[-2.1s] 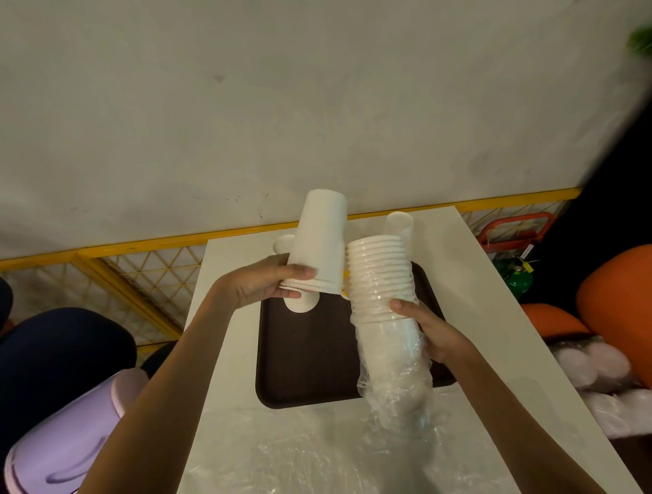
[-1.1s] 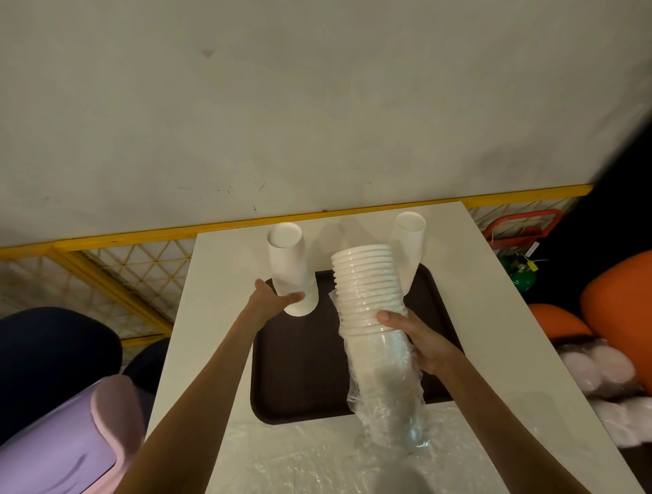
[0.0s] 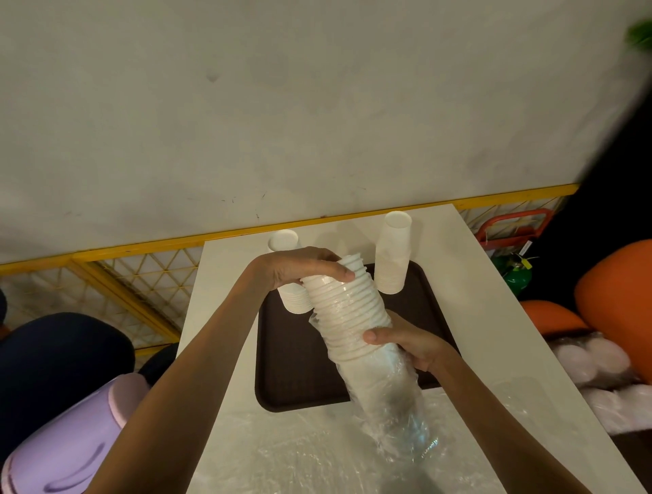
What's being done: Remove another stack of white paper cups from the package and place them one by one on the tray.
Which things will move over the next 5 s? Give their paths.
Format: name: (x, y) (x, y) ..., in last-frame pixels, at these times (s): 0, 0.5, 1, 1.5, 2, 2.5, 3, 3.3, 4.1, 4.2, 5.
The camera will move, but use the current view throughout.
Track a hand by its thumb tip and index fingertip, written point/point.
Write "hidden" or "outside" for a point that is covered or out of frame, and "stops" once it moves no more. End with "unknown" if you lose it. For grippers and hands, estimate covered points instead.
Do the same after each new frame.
clear plastic cup sleeve: (377, 377) (390, 382) (397, 353) (381, 349) (366, 343) (361, 355) (372, 369) (377, 379) (393, 363) (394, 357) (379, 353)
nested white paper cups: (332, 273) (346, 267) (352, 246) (280, 190) (267, 204) (283, 241) stops
nested white paper cups: hidden hidden hidden hidden hidden hidden (337, 265) (337, 276) (343, 247) (335, 250) (265, 180)
left hand: (357, 279)/(350, 270) (349, 239)/(343, 245) (318, 265)/(316, 255) (305, 241)/(289, 218) (301, 252)/(259, 229) (313, 291)/(307, 302) (359, 274)/(360, 273) (361, 288)/(357, 280) (314, 254)/(311, 248) (314, 277)/(316, 263) (299, 224)/(255, 198)
right hand: (366, 346)/(343, 312) (380, 353)/(355, 322) (409, 312)/(384, 295) (391, 310)/(369, 294) (368, 303)/(354, 291) (364, 317)/(349, 301) (359, 326)/(344, 301) (361, 339)/(340, 313) (402, 325)/(373, 305) (405, 318)/(378, 301) (386, 311)/(366, 296)

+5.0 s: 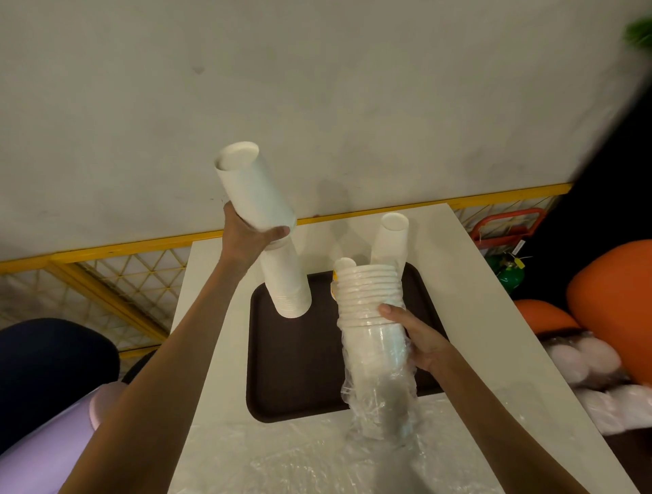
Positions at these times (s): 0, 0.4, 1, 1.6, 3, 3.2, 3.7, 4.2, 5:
clear plastic cup sleeve: (378, 367) (376, 367) (378, 382) (380, 389) (398, 385) (405, 364) (392, 358) (384, 356) (378, 332)
nested white paper cups: (256, 189) (278, 252) (278, 252) (278, 252) (278, 252) (278, 252) (278, 252) (278, 252) hidden
nested white paper cups: hidden hidden hidden (351, 294) (338, 265) (347, 256) (320, 256) (256, 187) (278, 252)
left hand: (292, 228)/(245, 200) (295, 288)/(248, 267) (353, 278)/(355, 281) (364, 312)/(364, 285) (336, 232)/(329, 226) (321, 258)/(313, 245) (317, 295)/(320, 267) (287, 224)/(240, 203) (360, 283)/(373, 285)
right hand: (386, 325)/(363, 304) (383, 325)/(361, 305) (381, 344)/(352, 314) (378, 348)/(348, 310) (411, 349)/(371, 312) (399, 307)/(385, 299) (405, 307)/(376, 292) (393, 310)/(365, 294) (381, 272)/(372, 268)

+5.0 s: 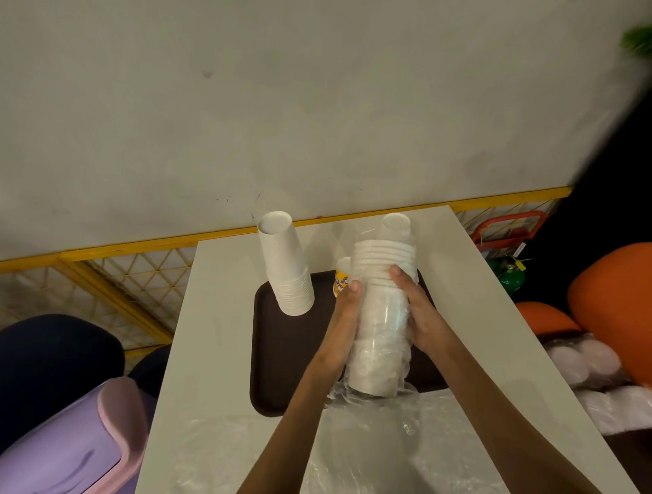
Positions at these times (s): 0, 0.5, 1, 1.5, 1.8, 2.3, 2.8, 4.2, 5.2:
clear plastic cup sleeve: (380, 326) (373, 326) (369, 338) (380, 333) (387, 344) (375, 345) (377, 347) (398, 373) (409, 385)
left hand: (363, 278)/(375, 282) (367, 292)/(359, 282) (361, 291)/(367, 290) (378, 296)/(374, 298) (390, 312)/(377, 307) (359, 296)/(351, 289) (364, 285)/(365, 286) (375, 263)/(367, 249) (371, 247)/(361, 248)
right hand: (383, 267)/(374, 265) (375, 295)/(367, 293) (370, 316)/(361, 297) (403, 267)/(381, 267) (407, 275)/(386, 269) (389, 303)/(374, 295) (378, 291)/(378, 280) (384, 329)/(365, 295) (390, 345)/(376, 317)

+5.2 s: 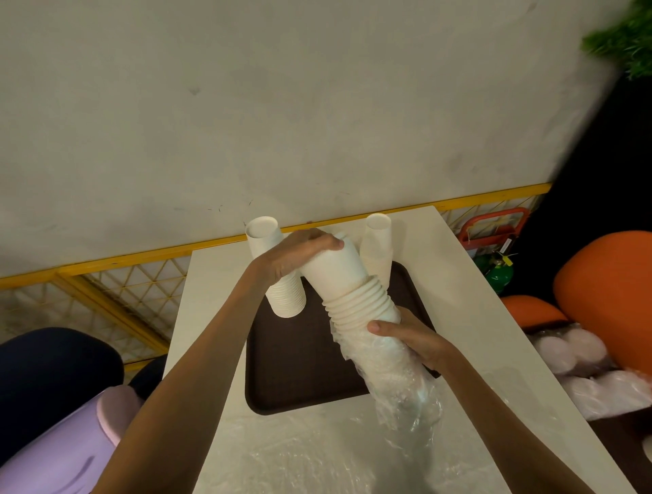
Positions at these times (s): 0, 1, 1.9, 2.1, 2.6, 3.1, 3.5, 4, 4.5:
clear plastic cup sleeve: (388, 371) (388, 342) (359, 345) (355, 347) (358, 354) (364, 362) (374, 356) (379, 340) (364, 344)
nested white paper cups: (333, 267) (305, 248) (257, 238) stops
nested white paper cups: hidden hidden hidden hidden (331, 278) (327, 281) (322, 260) (322, 259) (245, 167)
left hand: (348, 244)/(341, 246) (307, 291)/(312, 263) (289, 276)/(244, 267) (301, 287)/(294, 298) (350, 281)/(341, 267) (354, 277)/(343, 270) (329, 230)/(318, 232) (323, 289)/(319, 270) (280, 206)/(236, 178)
right hand: (368, 333)/(359, 310) (380, 289)/(369, 277) (345, 295)/(339, 285) (340, 299)/(335, 289) (337, 308)/(334, 290) (338, 319)/(335, 295) (356, 311)/(349, 297) (377, 288)/(363, 283) (354, 291)/(349, 284)

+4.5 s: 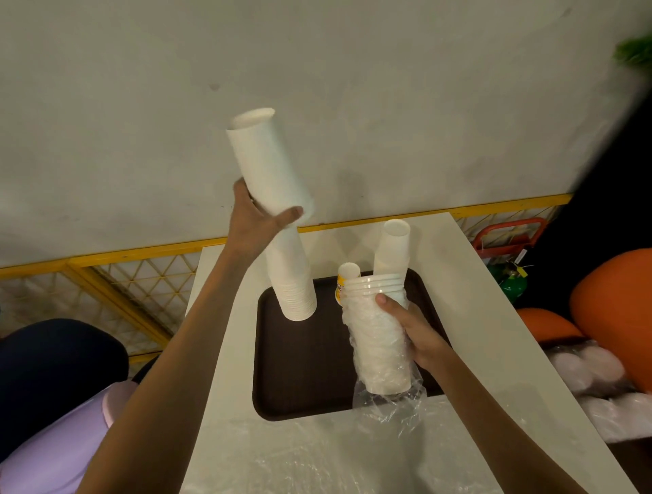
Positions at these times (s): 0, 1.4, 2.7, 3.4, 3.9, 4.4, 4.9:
clear plastic cup sleeve: (382, 356) (378, 369) (399, 357) (381, 355) (377, 355) (374, 366) (376, 379)
nested white paper cups: (269, 168) (283, 243) (283, 243) (283, 243) hidden hidden hidden
nested white paper cups: hidden (357, 295) (338, 279) (245, 157) (278, 229) (280, 235) (280, 235)
nested white paper cups: hidden hidden (396, 334) (377, 336) (374, 336) (369, 346) (370, 356)
left hand: (301, 209)/(256, 178) (373, 296)/(364, 282) (333, 311)/(333, 287) (288, 193)/(231, 168) (303, 252)/(252, 236) (340, 271)/(339, 270) (374, 306)/(362, 293)
right hand: (374, 300)/(367, 292) (357, 316)/(353, 305) (394, 295)/(386, 289) (370, 298)/(364, 290) (366, 300)/(360, 291) (359, 310)/(351, 300) (365, 328)/(350, 305)

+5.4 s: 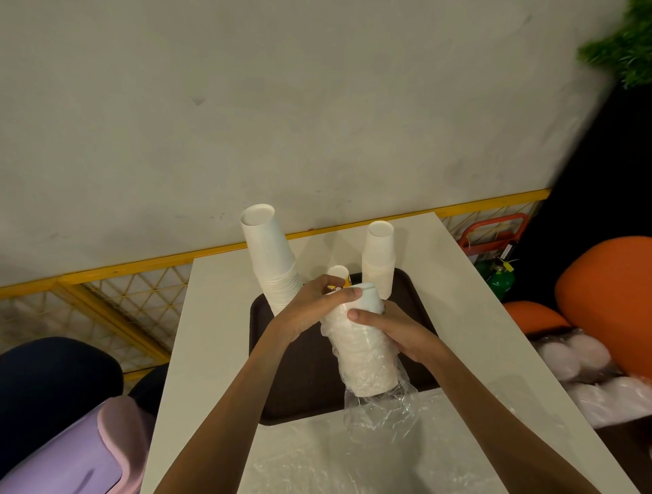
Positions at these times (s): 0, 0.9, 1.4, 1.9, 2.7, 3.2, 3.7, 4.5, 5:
clear plastic cup sleeve: (368, 365) (369, 352) (377, 361) (371, 360) (392, 355) (391, 359) (376, 355) (360, 348) (360, 351)
nested white paper cups: (361, 340) (344, 302) (348, 307) (346, 300) (346, 303) (348, 327) (285, 218) (264, 232) (263, 236)
left hand: (357, 288)/(347, 280) (332, 255)/(318, 252) (332, 256)/(322, 249) (326, 252)/(318, 246) (319, 307)/(311, 276) (342, 352)/(337, 320) (311, 250)/(280, 219) (290, 262)/(239, 248) (350, 292)/(340, 286)
right hand: (344, 317)/(343, 297) (341, 345)/(346, 308) (369, 296)/(360, 263) (358, 318)/(351, 290) (369, 298)/(370, 274) (364, 303)/(361, 284) (362, 294)/(358, 286) (346, 276)/(354, 269) (359, 275)/(355, 273)

